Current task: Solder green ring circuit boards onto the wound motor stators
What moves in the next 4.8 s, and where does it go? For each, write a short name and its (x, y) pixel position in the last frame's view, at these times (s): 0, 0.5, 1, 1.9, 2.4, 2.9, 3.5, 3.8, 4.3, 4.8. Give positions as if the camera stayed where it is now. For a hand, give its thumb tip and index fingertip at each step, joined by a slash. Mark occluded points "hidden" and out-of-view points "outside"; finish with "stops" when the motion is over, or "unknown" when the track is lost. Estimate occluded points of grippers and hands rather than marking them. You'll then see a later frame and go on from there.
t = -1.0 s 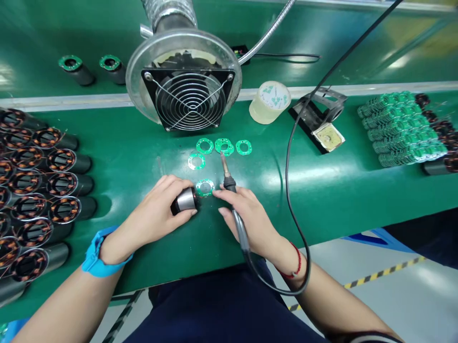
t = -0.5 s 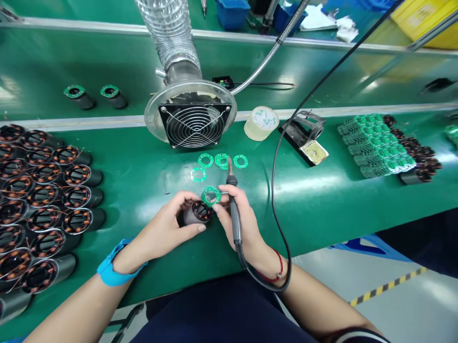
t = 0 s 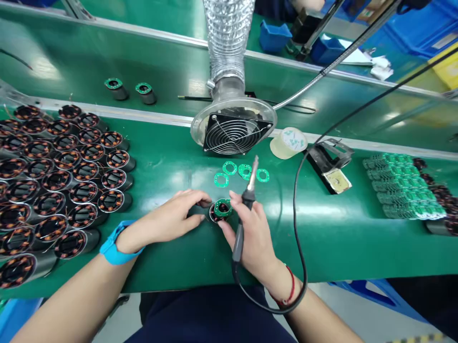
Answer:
soldering iron: (244, 212) (234, 212) (251, 224) (251, 222) (236, 211) (241, 231) (292, 239) (294, 240) (276, 231) (237, 212)
wound motor stator: (208, 211) (219, 213) (219, 214) (219, 213) (221, 211) stops
left hand: (203, 213)/(212, 205) (214, 201)/(218, 206) (213, 203)/(211, 207) (210, 203)/(210, 206) (213, 207)/(212, 207) stops
right hand: (224, 217)/(223, 198) (219, 216)/(215, 195) (234, 217)/(228, 204) (233, 220)/(231, 198) (218, 217)/(218, 195) (227, 219)/(219, 209) (265, 232)/(250, 219) (265, 232)/(251, 220) (252, 220)/(252, 201) (220, 214)/(218, 193)

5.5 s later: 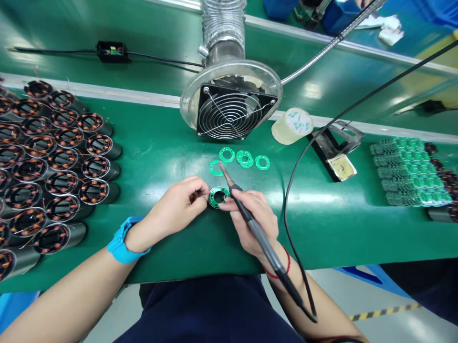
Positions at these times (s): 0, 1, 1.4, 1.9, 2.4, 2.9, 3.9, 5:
soldering iron: (255, 226) (240, 206) (240, 201) (251, 214) (270, 213) (248, 213) (234, 213) (296, 204)
wound motor stator: (218, 200) (219, 200) (219, 203) (215, 196) (218, 211) (211, 200) (207, 207) (172, 72)
green ring circuit board: (219, 197) (219, 197) (219, 201) (218, 205) (219, 214) (215, 209) (210, 213) (172, 61)
left hand: (204, 197)/(206, 202) (202, 196)/(204, 201) (222, 203)/(226, 190) (210, 204)/(221, 184) (221, 210)/(223, 196) (207, 204)/(217, 188) (211, 209)/(216, 196) (177, 43)/(176, 68)
right hand: (233, 210)/(228, 194) (221, 210)/(224, 180) (214, 211)/(222, 188) (235, 203)/(234, 197) (237, 211)/(246, 189) (232, 205)/(229, 196) (226, 207)/(215, 197) (277, 192)/(284, 177)

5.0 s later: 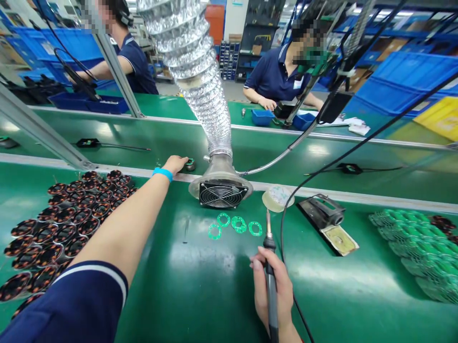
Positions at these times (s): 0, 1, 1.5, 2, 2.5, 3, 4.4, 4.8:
soldering iron: (270, 276) (262, 244) (246, 239) (246, 289) (284, 307) (283, 306) (247, 279) (229, 270)
wound motor stator: (190, 166) (160, 173) stops
green ring circuit board: (190, 161) (159, 170) stops
wound motor stator: hidden (184, 267) (187, 264) (197, 266) (208, 261) (207, 261) (209, 269) (201, 266)
green ring circuit board: (238, 224) (238, 224) (238, 235) (225, 255) (227, 254) (227, 254) (228, 258) (212, 266)
left hand: (194, 154)/(192, 164) (167, 268)/(181, 265) (188, 271)/(178, 253) (200, 271)/(205, 254) (211, 268)/(216, 251) (212, 267)/(217, 251) (214, 280)/(214, 257) (197, 266)/(208, 258)
right hand: (257, 262)/(257, 248) (248, 242)/(250, 230) (237, 242)/(235, 228) (232, 272)/(226, 253) (258, 286)/(254, 282) (255, 285)/(251, 278) (229, 267)/(234, 249) (214, 270)/(214, 249)

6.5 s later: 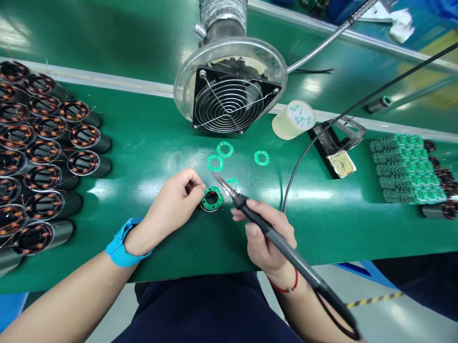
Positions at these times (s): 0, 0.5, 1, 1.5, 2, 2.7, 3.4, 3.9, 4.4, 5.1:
soldering iron: (272, 233) (229, 203) (227, 201) (239, 218) (282, 241) (215, 209) (222, 215) (228, 220) (291, 241) (231, 210)
green ring circuit board: (211, 198) (212, 198) (210, 198) (210, 197) (211, 198) (201, 200) (206, 199) (211, 199) stops
right hand: (248, 223)/(245, 201) (211, 207)/(204, 181) (207, 209)/(204, 182) (222, 206)/(216, 187) (250, 226)/(233, 213) (207, 210)/(194, 189) unknown

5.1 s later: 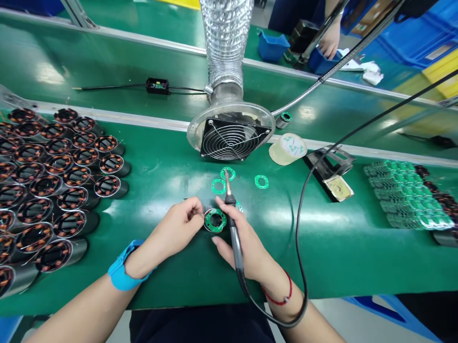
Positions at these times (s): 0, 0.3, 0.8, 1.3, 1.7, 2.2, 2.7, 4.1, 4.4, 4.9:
soldering iron: (234, 232) (233, 227) (230, 215) (265, 246) (257, 256) (254, 239) (251, 243) (253, 240) (262, 232) (293, 239)
wound motor stator: (215, 222) (214, 224) (230, 227) (238, 248) (216, 244) (205, 219) (210, 236) (211, 227) (203, 221) (162, 158)
green ring circuit board: (215, 220) (214, 223) (224, 224) (236, 245) (215, 245) (210, 231) (210, 236) (212, 229) (211, 229) (174, 162)
left hand: (201, 216)/(199, 220) (213, 217)/(214, 211) unknown
right hand: (218, 234)/(217, 204) (211, 232)/(217, 210) (190, 234)/(211, 201) (235, 247)/(237, 226) (237, 238)/(229, 240) (222, 229)/(227, 207) (229, 227)/(220, 224) (233, 226)/(227, 223) (231, 224)/(236, 204) (262, 220)/(271, 205)

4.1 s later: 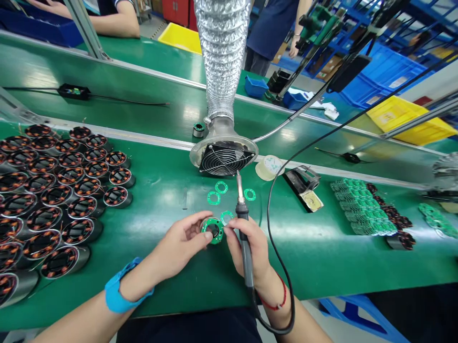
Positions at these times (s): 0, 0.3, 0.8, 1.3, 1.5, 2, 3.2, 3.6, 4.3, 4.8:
soldering iron: (244, 238) (251, 231) (274, 237) (276, 230) (280, 238) (249, 225) (274, 248) (273, 249) (244, 235) (236, 220)
wound motor stator: (211, 230) (205, 224) (179, 174) (172, 126) (168, 134) stops
green ring circuit board: (212, 231) (211, 230) (188, 176) (173, 121) (167, 127) stops
wound motor stator: (117, 197) (117, 197) hidden hidden hidden (177, 218) (210, 219) (209, 217) (209, 227) (204, 226)
green ring circuit board: (227, 218) (227, 218) (227, 218) (227, 218) (227, 218) (226, 219) (226, 216) (226, 216) (230, 220) (217, 219)
left hand: (213, 232)/(216, 216) (207, 231)/(212, 208) (185, 177)/(177, 165) (175, 110)/(167, 120) (137, 152)/(130, 158) (178, 234)/(177, 220) (213, 223)/(219, 211) (211, 222)/(219, 211) (217, 230)/(216, 215) (204, 234)/(208, 222)
right hand: (229, 229)/(224, 225) (227, 226)/(231, 211) (251, 224)/(258, 211) (264, 216)/(263, 206) (264, 221)/(264, 207) (236, 225)/(234, 211) (250, 236)/(245, 235) (252, 239)/(244, 235) (229, 229)/(232, 212) (221, 226)/(220, 207)

